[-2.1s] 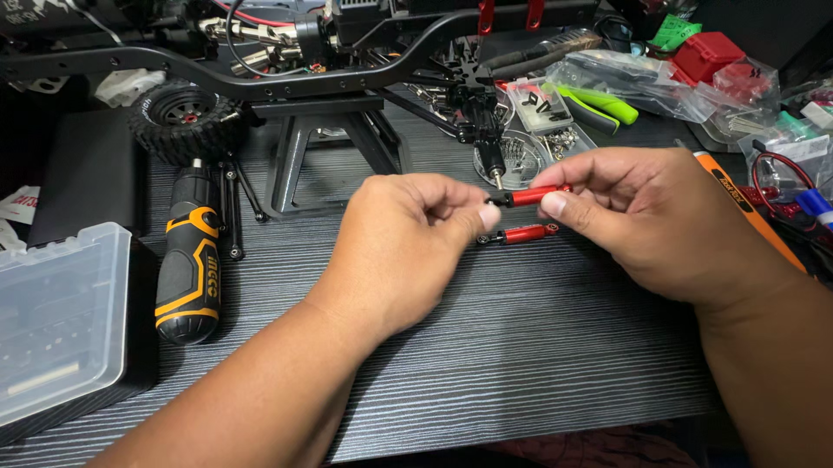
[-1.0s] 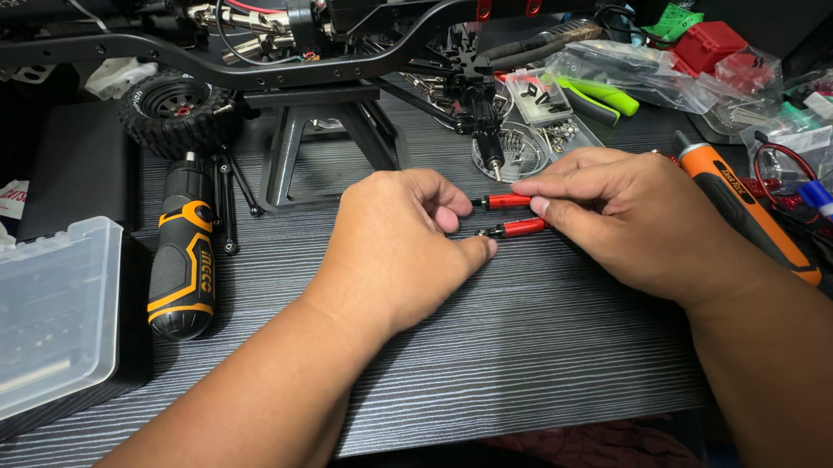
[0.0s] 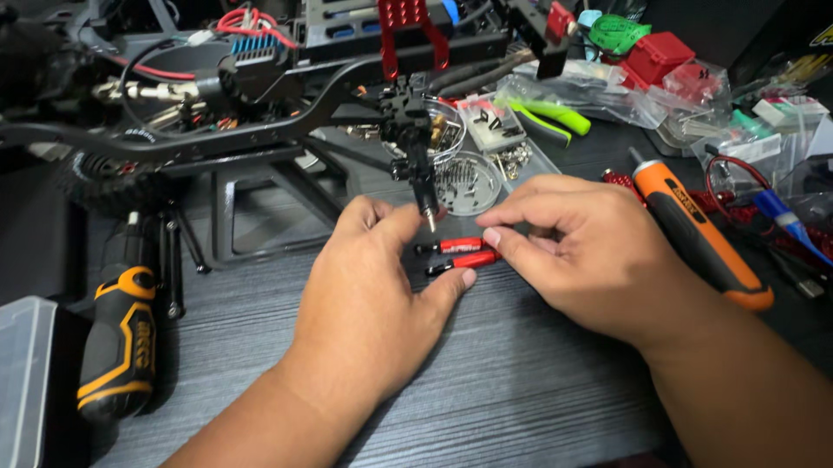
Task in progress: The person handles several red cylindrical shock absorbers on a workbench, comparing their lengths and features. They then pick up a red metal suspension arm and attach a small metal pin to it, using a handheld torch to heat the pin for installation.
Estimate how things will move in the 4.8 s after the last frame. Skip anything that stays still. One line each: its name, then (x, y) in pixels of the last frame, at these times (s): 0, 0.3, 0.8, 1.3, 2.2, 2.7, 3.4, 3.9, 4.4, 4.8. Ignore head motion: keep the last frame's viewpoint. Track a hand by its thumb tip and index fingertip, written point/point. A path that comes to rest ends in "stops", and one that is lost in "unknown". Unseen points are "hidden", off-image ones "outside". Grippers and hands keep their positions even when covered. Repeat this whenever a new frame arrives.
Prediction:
red shock absorber: hidden hidden hidden hidden hidden hidden (555, 161) (503, 289) (467, 291) (463, 312)
red shock absorber: hidden hidden hidden hidden hidden hidden (621, 173) (561, 293) (516, 282) (467, 341)
left hand: (467, 276)/(440, 219) (473, 262)/(445, 210) (468, 243)/(435, 200) (470, 246)/(428, 221) (474, 241)/(428, 212) (471, 245)/(439, 208) (452, 255)/(435, 229) (426, 273)/(416, 246) (437, 310)/(423, 260) (460, 340)/(432, 292)
right hand: (497, 242)/(486, 226) (540, 197)/(539, 189) (500, 60)/(517, 58) (473, 51)/(489, 51) (463, 33)/(477, 36) (473, 2)/(483, 11) (581, 166)/(599, 185) (541, 275)/(558, 285) (507, 286)/(517, 282) (499, 331)/(501, 300)

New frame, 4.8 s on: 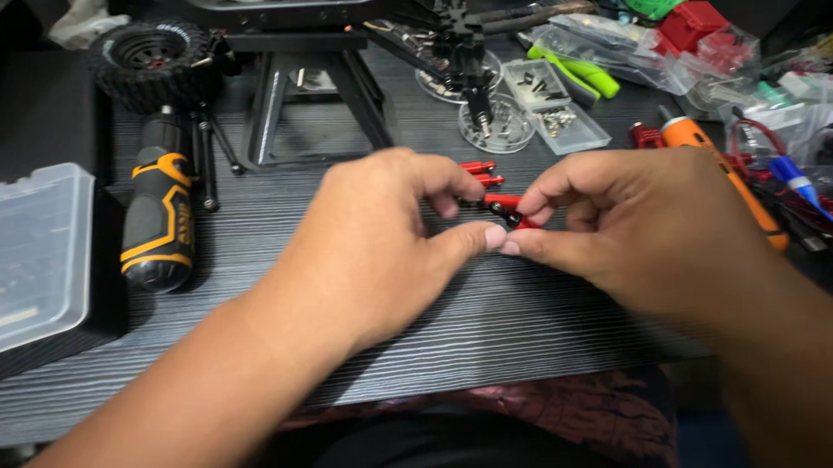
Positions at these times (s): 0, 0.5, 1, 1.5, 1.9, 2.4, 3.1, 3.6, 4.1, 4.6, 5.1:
red shock absorber: (500, 200) (500, 200) (500, 200) (500, 200) (500, 200) (500, 200) (514, 205) (512, 210) (515, 200) (507, 202) (519, 199)
red shock absorber: (517, 220) (513, 240) (517, 233) (515, 229) (512, 231) (505, 234) stops
left hand: (496, 240)/(471, 196) (476, 240)/(468, 224) (479, 242)/(475, 231) (484, 265)/(458, 235) (478, 255)/(460, 228) (476, 262)/(455, 232) (473, 204)/(469, 188) (470, 207)/(467, 202) (480, 239)/(450, 177) (470, 262)/(429, 230) (473, 204)/(472, 202)
right hand: (527, 247)/(532, 219) (531, 264)/(538, 232) (546, 248)/(540, 231) (551, 239)/(544, 226) (550, 242)/(542, 230) (552, 216)/(552, 195) (553, 215)/(550, 208) (550, 211)/(541, 210) (555, 207)/(543, 206) (547, 206)/(545, 209) (560, 200)/(546, 203)

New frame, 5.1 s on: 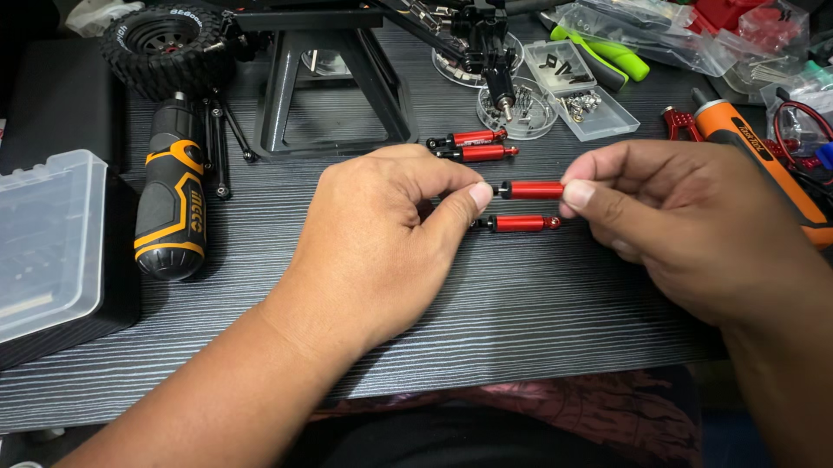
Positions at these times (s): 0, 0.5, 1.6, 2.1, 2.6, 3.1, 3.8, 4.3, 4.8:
red shock absorber: (531, 190) (547, 182) (521, 195) stops
red shock absorber: (515, 224) (515, 224) (515, 224) (513, 221) (519, 211) (534, 209) (536, 211) (534, 212) (524, 217)
left hand: (481, 195)/(481, 193) (476, 195)/(457, 167) (483, 238)/(456, 207) (475, 223)/(460, 219) (474, 224)/(465, 219) (460, 213)/(456, 205) (473, 255)/(437, 211) (477, 251)/(440, 212) (468, 217)/(460, 217)
right hand: (577, 190)/(561, 192) (602, 181)/(584, 177) (568, 194)/(560, 200) (555, 235)/(554, 205) (552, 224)/(547, 211) (583, 215)/(577, 211) (587, 213)/(575, 213) (584, 213)/(576, 211) (567, 218)/(561, 217)

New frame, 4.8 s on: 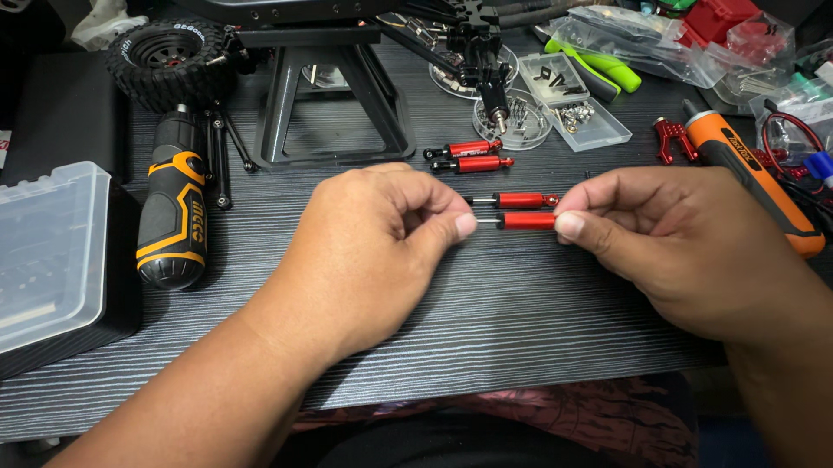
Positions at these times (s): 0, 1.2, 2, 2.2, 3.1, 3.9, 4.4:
red shock absorber: (514, 200) (514, 200) (527, 181) (521, 188) (520, 181) (533, 172) (525, 178)
left hand: (469, 221)/(460, 221) (459, 192)/(445, 179) (468, 184)/(462, 188) (469, 176)/(469, 193) (471, 180)/(466, 190) (453, 157)/(446, 171) (484, 173)/(482, 182)
right hand: (565, 223)/(559, 222) (571, 230)/(560, 221) (564, 194)/(563, 187) (565, 200)/(557, 187) (561, 191)/(547, 185) (581, 182)/(568, 183) (564, 186)/(552, 181)

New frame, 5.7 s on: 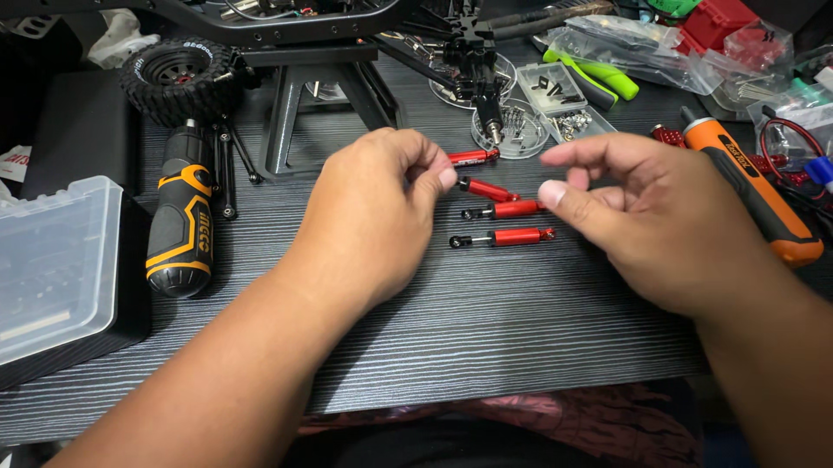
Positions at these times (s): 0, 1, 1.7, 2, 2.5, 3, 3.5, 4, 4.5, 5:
red shock absorber: (487, 190) (479, 164) (504, 162) (510, 171) (530, 168) (528, 173) (526, 176) (516, 179) (514, 191) (512, 200)
left hand: (442, 172)/(442, 174) (434, 146)/(428, 162) (456, 148)/(457, 156) (462, 161)/(460, 170) (426, 145)/(433, 173) (448, 155)/(444, 179) (463, 171)/(459, 184) (475, 174)/(473, 175) (452, 188)/(442, 182) (435, 160)/(422, 133)
right hand: (545, 200)/(536, 172) (498, 258)/(514, 211) (544, 183)/(537, 177) (553, 178)/(541, 181) (577, 175)/(561, 179) (577, 179)/(557, 183) (571, 181)/(556, 183) (559, 187)/(542, 186) (558, 193)/(549, 194) (550, 208)/(544, 190)

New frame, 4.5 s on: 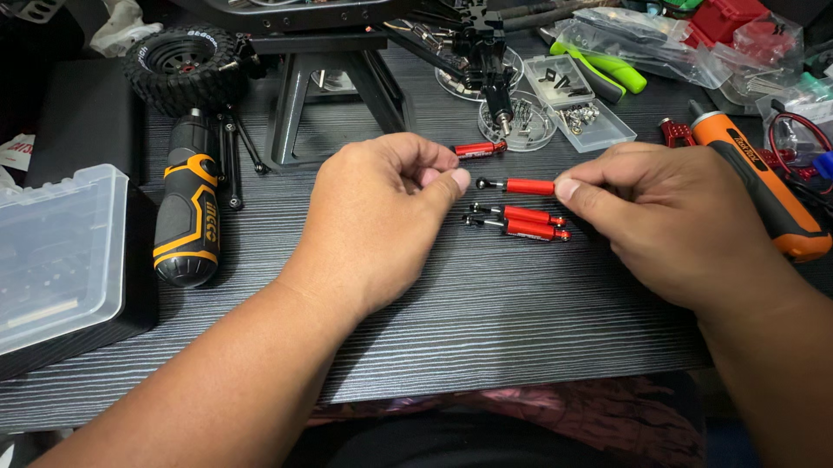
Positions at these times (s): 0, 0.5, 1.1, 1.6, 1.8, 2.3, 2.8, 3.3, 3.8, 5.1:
red shock absorber: (474, 149) (474, 149) (467, 156) (483, 164) (492, 161) (521, 170) (534, 167) (540, 168) stops
left hand: (461, 182)/(450, 176) (443, 153)/(431, 125) (431, 145)/(426, 163) (450, 159)/(444, 169) (458, 163)/(451, 173) (484, 164)/(481, 172) (466, 161)/(458, 167) (465, 152)/(457, 168) (473, 166)/(464, 187) (476, 164)/(473, 170)
right hand: (568, 189)/(559, 190) (559, 204)/(553, 185) (526, 284)/(533, 208) (528, 249)/(527, 201) (530, 252)/(534, 200) (562, 185)/(557, 162) (582, 175)/(572, 171) (588, 171)/(573, 167) (582, 175)/(570, 168) (587, 174)/(577, 168)

